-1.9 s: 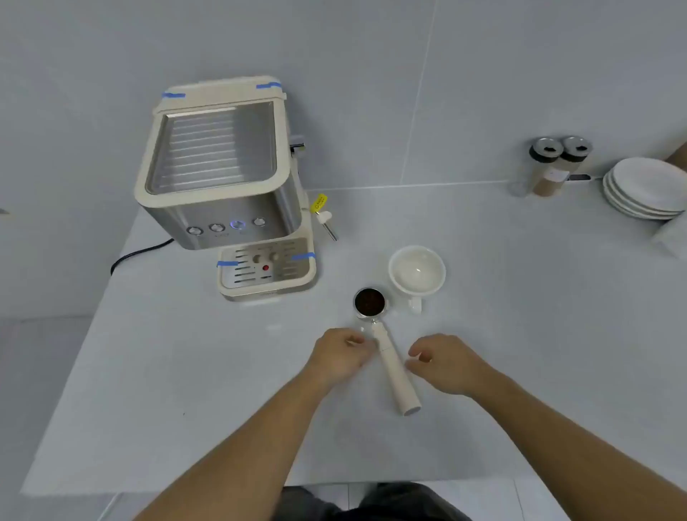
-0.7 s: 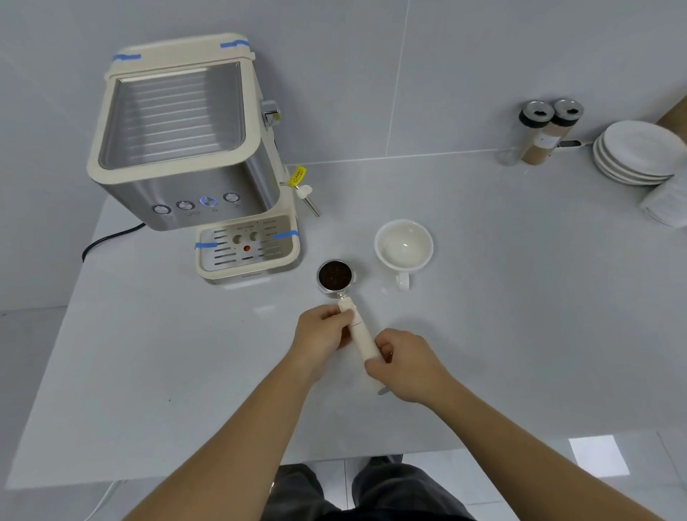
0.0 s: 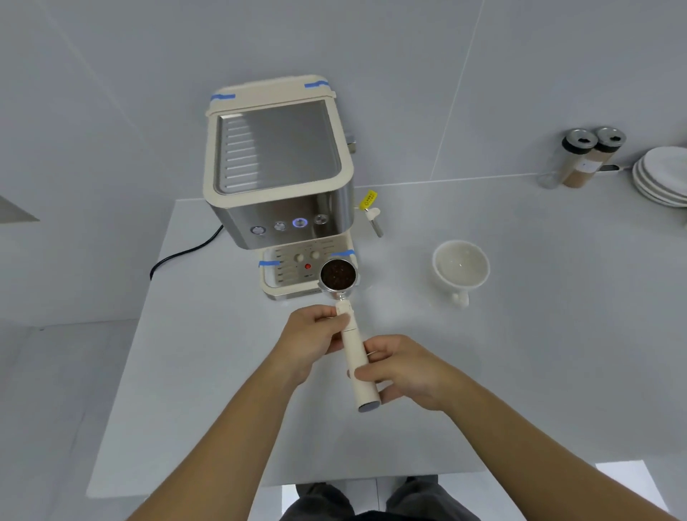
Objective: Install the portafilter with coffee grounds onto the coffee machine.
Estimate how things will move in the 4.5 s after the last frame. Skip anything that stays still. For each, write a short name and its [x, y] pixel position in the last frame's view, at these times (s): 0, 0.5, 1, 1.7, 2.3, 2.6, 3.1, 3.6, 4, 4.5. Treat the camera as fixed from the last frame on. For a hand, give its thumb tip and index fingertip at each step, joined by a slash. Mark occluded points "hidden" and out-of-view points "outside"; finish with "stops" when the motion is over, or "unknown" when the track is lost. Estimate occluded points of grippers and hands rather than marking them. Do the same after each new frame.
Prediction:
cream-handled portafilter with coffee grounds: [351, 333] [323, 330] [306, 300] [294, 285] [272, 269] [260, 263] [238, 254] [275, 270] [298, 270] [305, 270]
left hand: [347, 317]/[349, 319] [300, 307]/[307, 311] [289, 177]/[295, 150] [301, 177]/[312, 138] stops
right hand: [358, 376]/[349, 361] [324, 373]/[320, 360] [297, 342]/[297, 323] [282, 314]/[284, 291] [250, 293]/[259, 272] [229, 282]/[248, 263] [210, 260]/[233, 251] [253, 296]/[258, 269] [285, 285]/[285, 285] [292, 290]/[289, 287]

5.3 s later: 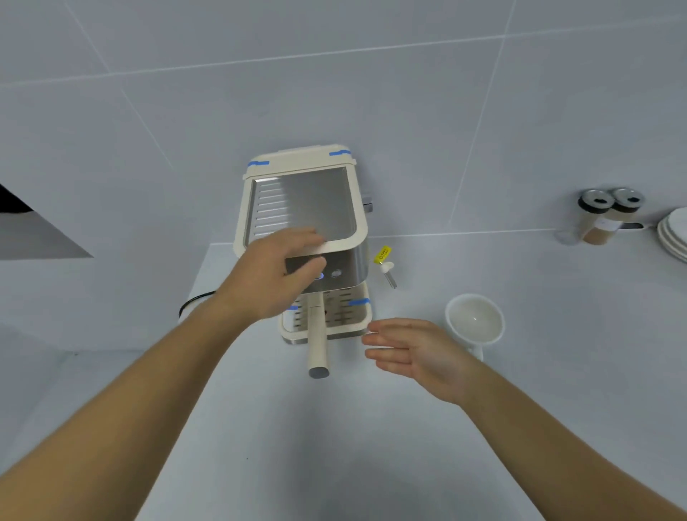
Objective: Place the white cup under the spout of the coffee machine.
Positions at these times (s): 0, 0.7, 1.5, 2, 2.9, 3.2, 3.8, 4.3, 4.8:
white cup: [474, 321] [474, 321] [474, 319] [441, 325] [344, 306] [337, 302] stops
left hand: [320, 259]/[327, 243] [432, 347]/[439, 348] [462, 330]/[471, 323] [430, 344]/[434, 333] [343, 328]/[334, 322] [347, 329]/[334, 315] [359, 330]/[341, 314] [358, 330]/[341, 310] [373, 346]/[361, 329]
right hand: [377, 330]/[368, 327] [531, 331]/[522, 329] [500, 329]/[493, 318] [467, 334]/[453, 312] [368, 316]/[347, 298] [356, 308]/[342, 298] [351, 312]/[340, 302] [346, 311]/[336, 300] [373, 314]/[366, 305]

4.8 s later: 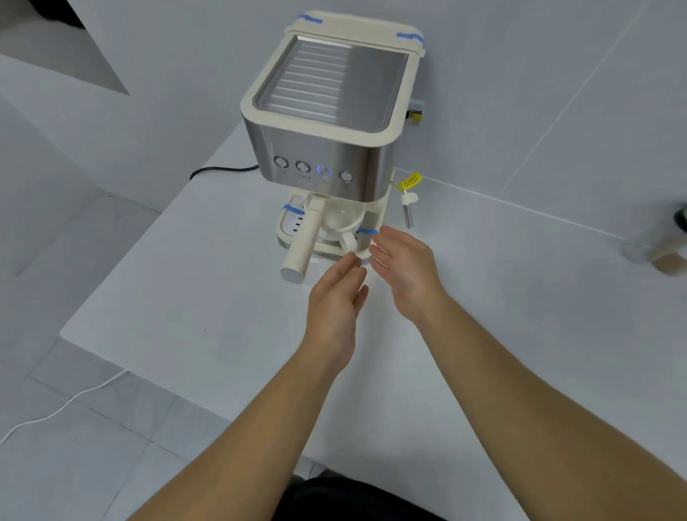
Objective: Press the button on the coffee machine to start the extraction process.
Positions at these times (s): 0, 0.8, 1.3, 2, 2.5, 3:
left hand: [359, 273]/[355, 253] [259, 125]/[272, 97] [272, 126]/[296, 90] [273, 127]/[299, 97] [272, 124]/[298, 92] [281, 125]/[303, 87]
right hand: [374, 242]/[371, 231] [361, 142]/[364, 109] [323, 170]/[337, 116] [324, 163]/[339, 116] [330, 135]/[338, 114] [328, 137]/[340, 133]

